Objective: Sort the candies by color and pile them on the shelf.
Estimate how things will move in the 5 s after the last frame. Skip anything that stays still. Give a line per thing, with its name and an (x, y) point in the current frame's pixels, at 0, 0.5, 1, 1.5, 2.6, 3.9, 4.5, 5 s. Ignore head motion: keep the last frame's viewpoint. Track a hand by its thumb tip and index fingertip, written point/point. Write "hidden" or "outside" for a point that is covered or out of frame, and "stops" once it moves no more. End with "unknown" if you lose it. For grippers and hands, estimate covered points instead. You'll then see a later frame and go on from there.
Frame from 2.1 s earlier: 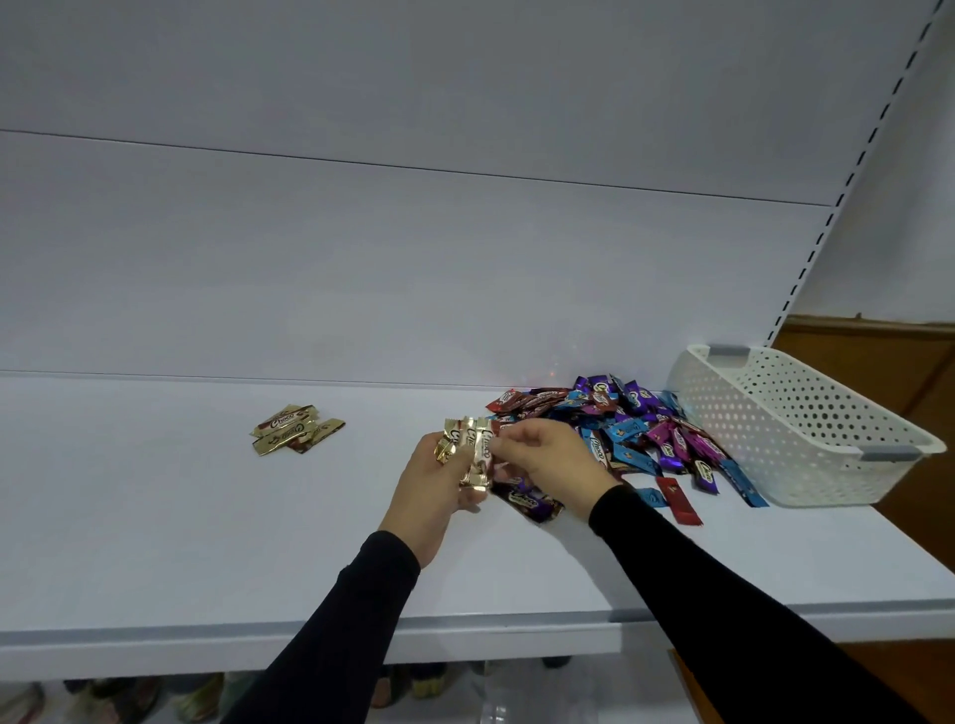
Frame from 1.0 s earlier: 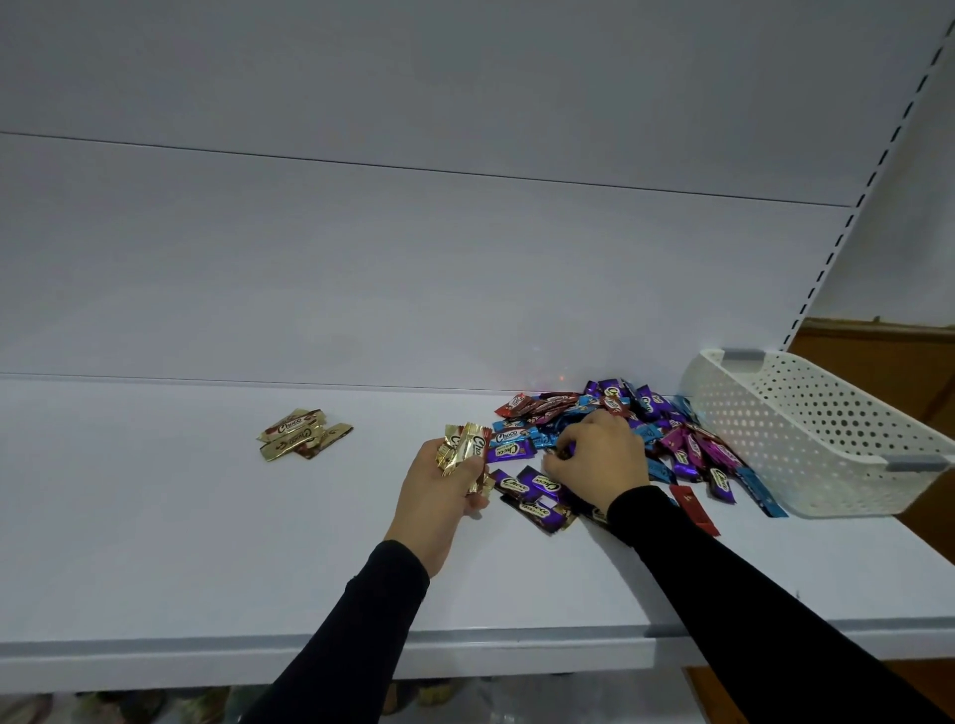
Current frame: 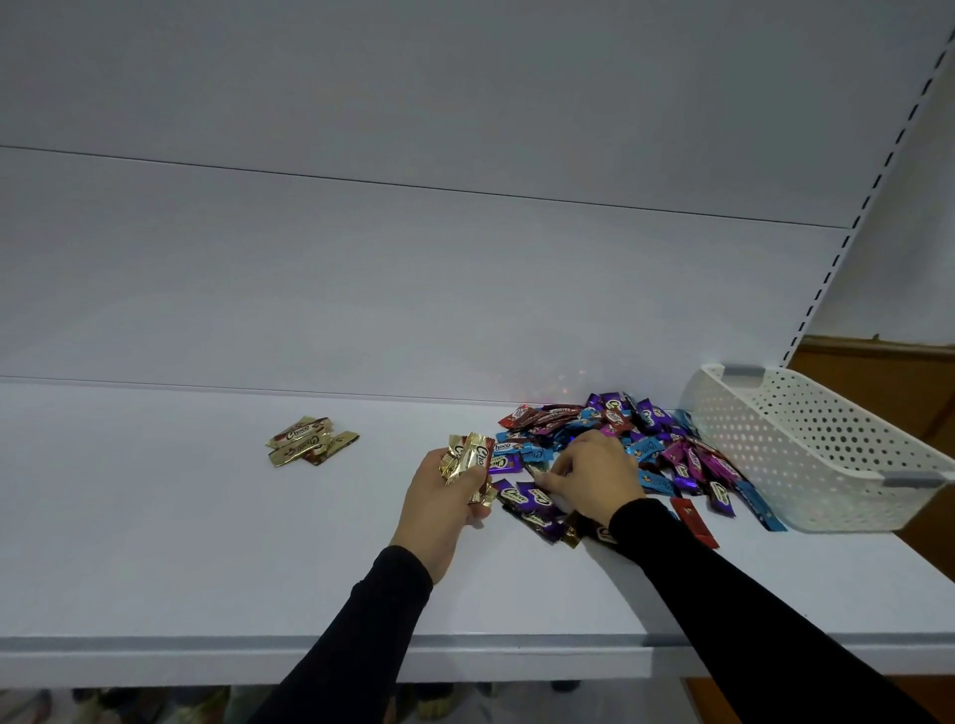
bunch of gold candies: (469, 458) (452, 454) (271, 416) (295, 428) (315, 441) stops
gold candy: (537, 473) (557, 413) (370, 434) (339, 440) stops
small bunch of gold candies: hidden hidden hidden hidden hidden (597, 491) (578, 471) (563, 469)
left hand: (477, 465)/(475, 455) (464, 459)/(463, 453) (278, 424)/(274, 410) (298, 434)/(290, 441) (585, 496)/(569, 498) (603, 482)/(599, 476) (581, 467)/(577, 452) (559, 462)/(559, 449)
right hand: (530, 471)/(553, 480) (570, 424)/(563, 427) (382, 431)/(381, 436) (367, 442)/(362, 438) (644, 500)/(644, 501) (615, 489)/(611, 483) (680, 492)/(667, 491) (647, 494)/(657, 486)

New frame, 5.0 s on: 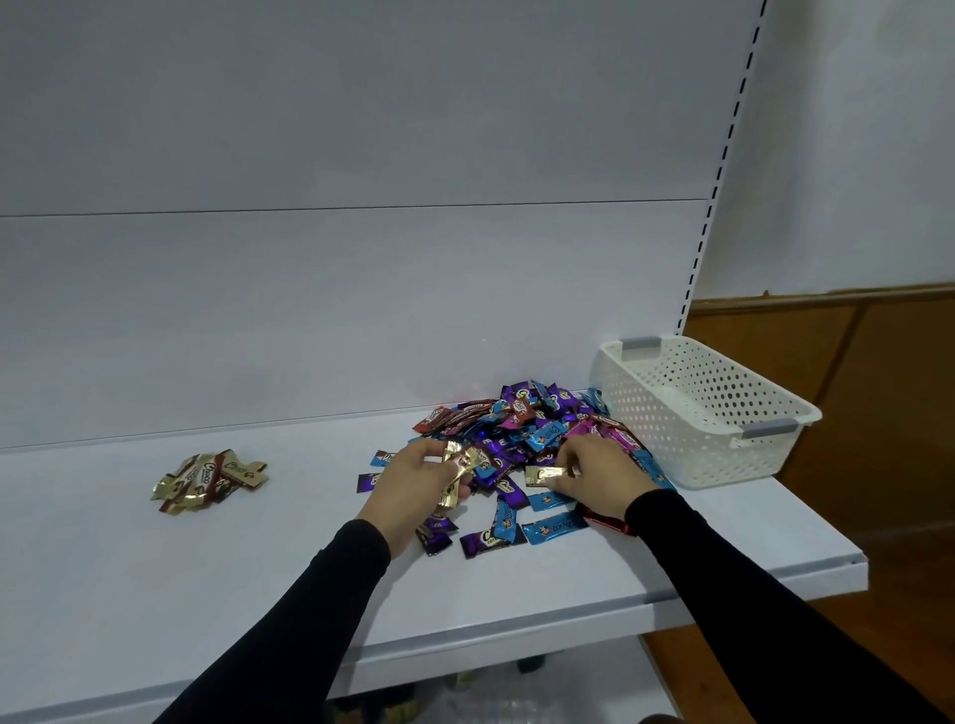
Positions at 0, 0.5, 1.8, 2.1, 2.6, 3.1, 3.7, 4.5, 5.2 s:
small bunch of gold candies: (457, 469) (396, 453) (166, 492) stops
gold candy: (545, 476) (469, 450) (216, 487) stops
bunch of purple candies: hidden hidden hidden (389, 504) (370, 543) (381, 523) (344, 510) (302, 505) (348, 508)
purple candy: (369, 482) (369, 482) (369, 482) (369, 482) (369, 482) (369, 482) (369, 482) (369, 483) (394, 512)
left hand: (452, 463)/(453, 450) (383, 455)/(389, 437) (285, 461)/(289, 451) (401, 509)/(403, 520) (398, 539)/(388, 525) (383, 483)/(399, 500) (364, 488)/(366, 485) (326, 493)/(328, 492) (364, 502)/(371, 485)
right hand: (546, 478)/(556, 468) (479, 447)/(466, 437) (387, 463)/(383, 452) (456, 495)/(456, 485) (437, 502)/(431, 503) (422, 495)/(419, 490) (425, 518)/(425, 519) (385, 471)/(386, 457) (393, 521)/(388, 486)

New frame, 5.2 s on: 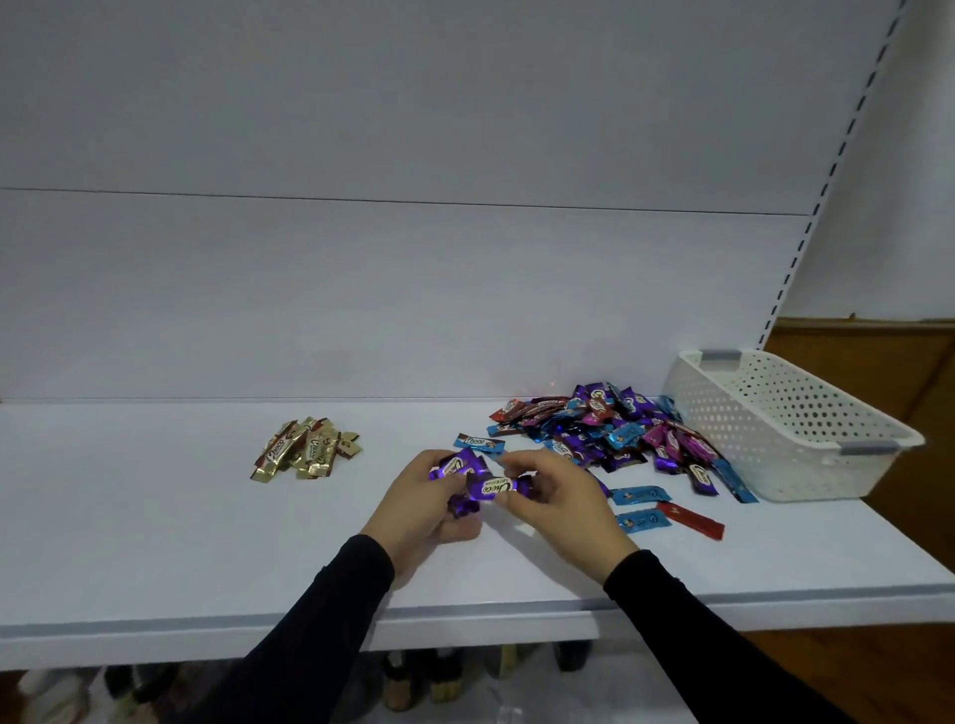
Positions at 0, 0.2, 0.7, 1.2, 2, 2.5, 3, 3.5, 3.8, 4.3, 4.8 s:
bunch of purple candies: (461, 478) (500, 487) (489, 485) (462, 484) (330, 471) (44, 469) (58, 454) (43, 444) (1, 451) (1, 451) hidden
purple candy: (500, 487) (530, 495) (516, 493) (488, 492) hidden hidden hidden hidden hidden hidden hidden
purple candy: (567, 527) (567, 527) (567, 527) (544, 503) (345, 475) hidden hidden hidden hidden hidden hidden
blue candy: hidden hidden (614, 518) (600, 517) (579, 516) stops
left hand: (464, 476)/(469, 462) (511, 476)/(514, 474) (501, 480)/(494, 470) (472, 482)/(465, 471) (338, 473)/(330, 450) (20, 480)/(9, 447) (40, 449)/(25, 416) (1, 446)/outside (61, 429)/(62, 410) (425, 471)/(422, 440) (567, 472)/(552, 470)
right hand: (496, 495)/(497, 462) (521, 506)/(524, 468) (590, 517)/(590, 494) (536, 505)/(525, 478) (351, 447)/(355, 461) (93, 459)/(103, 453) (45, 462)/(84, 430) (62, 461)/(98, 421) (133, 453)/(180, 407) (510, 478)/(533, 451) (590, 482)/(602, 498)

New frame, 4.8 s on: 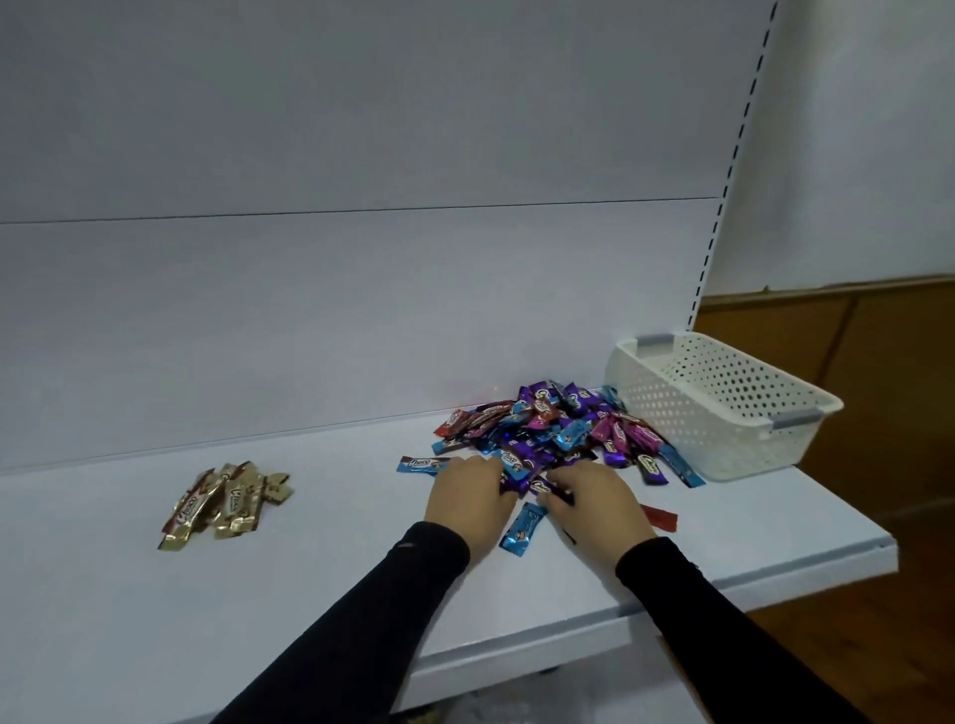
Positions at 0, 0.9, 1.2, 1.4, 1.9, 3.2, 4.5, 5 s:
gold candy: hidden hidden (520, 474) (505, 473) (468, 516) stops
bunch of purple candies: hidden hidden hidden hidden hidden (440, 452) (430, 444) (421, 444)
left hand: (516, 484)/(501, 482) (536, 477)/(519, 469) (502, 486)/(500, 481) (487, 492)/(495, 503) (475, 464)/(472, 483) (449, 446)/(456, 450) (451, 432)/(454, 441) (443, 451)/(440, 442)
right hand: (541, 490)/(554, 506) (579, 478)/(568, 462) (569, 476)/(568, 457) (550, 474)/(560, 450) (526, 474)/(529, 460) (520, 448)/(518, 423) (456, 432)/(449, 431) (497, 469)/(521, 471)

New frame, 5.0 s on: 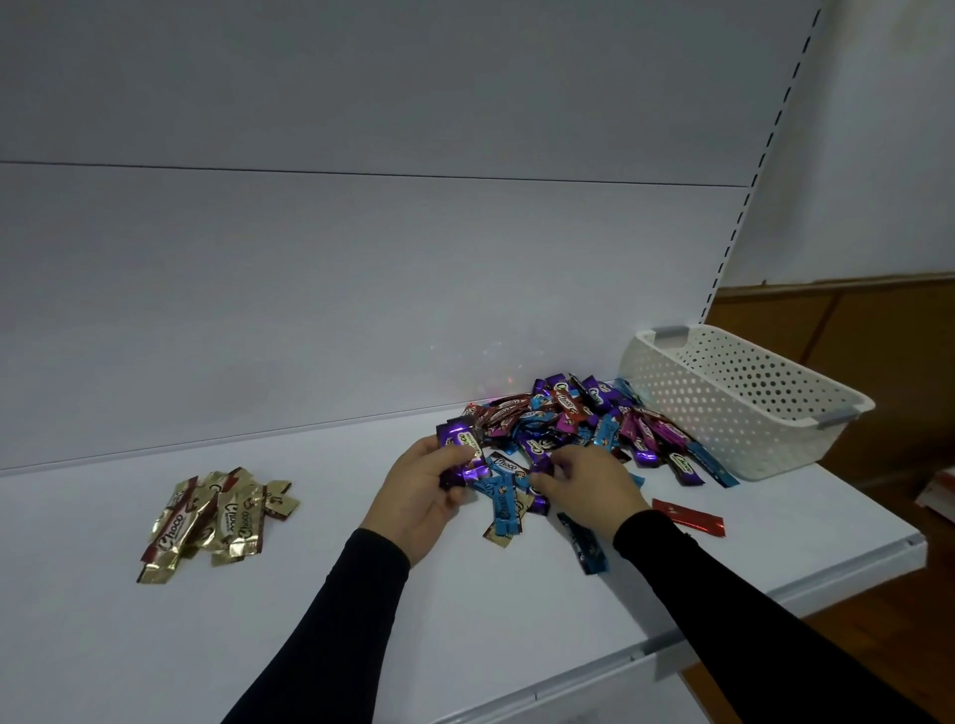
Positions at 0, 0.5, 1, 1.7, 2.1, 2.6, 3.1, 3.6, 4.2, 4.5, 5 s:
bunch of purple candies: (461, 451) (467, 461) (479, 456) (432, 441) (154, 476) outside outside outside outside hidden hidden
purple candy: (540, 470) (542, 470) (499, 454) (447, 437) (109, 501) hidden hidden hidden hidden hidden hidden
purple candy: hidden hidden hidden (530, 428) (267, 458) outside outside hidden hidden hidden hidden
left hand: (475, 456)/(468, 444) (474, 460)/(474, 447) (492, 451)/(483, 436) (442, 451)/(426, 432) (103, 521)/(68, 490) outside outside outside (401, 495)/(386, 461) (555, 469)/(539, 443) (582, 462)/(561, 464)
right hand: (529, 473)/(550, 473) (552, 440)/(551, 437) (511, 428)/(503, 425) (534, 433)/(534, 426) (275, 466)/(273, 459) outside outside outside (521, 486)/(525, 438) (626, 476)/(631, 445) (599, 469)/(595, 439)

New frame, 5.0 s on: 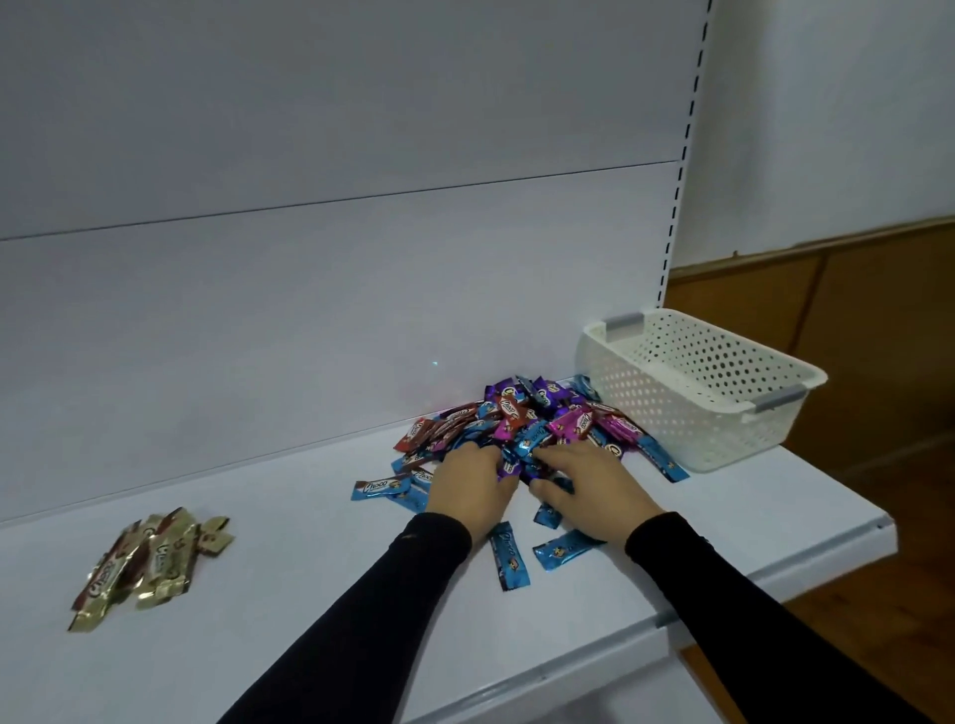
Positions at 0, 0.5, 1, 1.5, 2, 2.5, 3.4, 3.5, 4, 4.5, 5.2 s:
bunch of purple candies: hidden (465, 481) (447, 470) (477, 468) (468, 440) (458, 445) (395, 429) (391, 428) (376, 424) (405, 427) (432, 442)
purple candy: hidden (529, 478) (513, 501) (499, 474) (475, 438) (466, 445) hidden hidden hidden hidden hidden
purple candy: hidden (607, 460) (607, 460) (600, 460) (593, 460) (573, 465) hidden hidden hidden hidden hidden
purple candy: hidden hidden hidden hidden hidden hidden hidden hidden (486, 439) (469, 446) (449, 442)
left hand: (518, 469)/(499, 473) (459, 491)/(459, 474) (444, 479)/(442, 478) (478, 462)/(481, 464) (484, 449)/(477, 431) (475, 451)/(471, 434) (407, 429)/(402, 425) (402, 428)/(399, 423) (392, 424)/(384, 419) (419, 437)/(410, 422) (445, 442)/(438, 429)
right hand: (531, 476)/(534, 444) (503, 492)/(519, 458) (511, 505)/(494, 481) (500, 470)/(503, 443) (578, 457)/(586, 463) (563, 468)/(589, 476) (488, 428)/(495, 417) (473, 436)/(473, 419) (488, 436)/(486, 418) (477, 435)/(477, 428) (462, 418)/(460, 429)

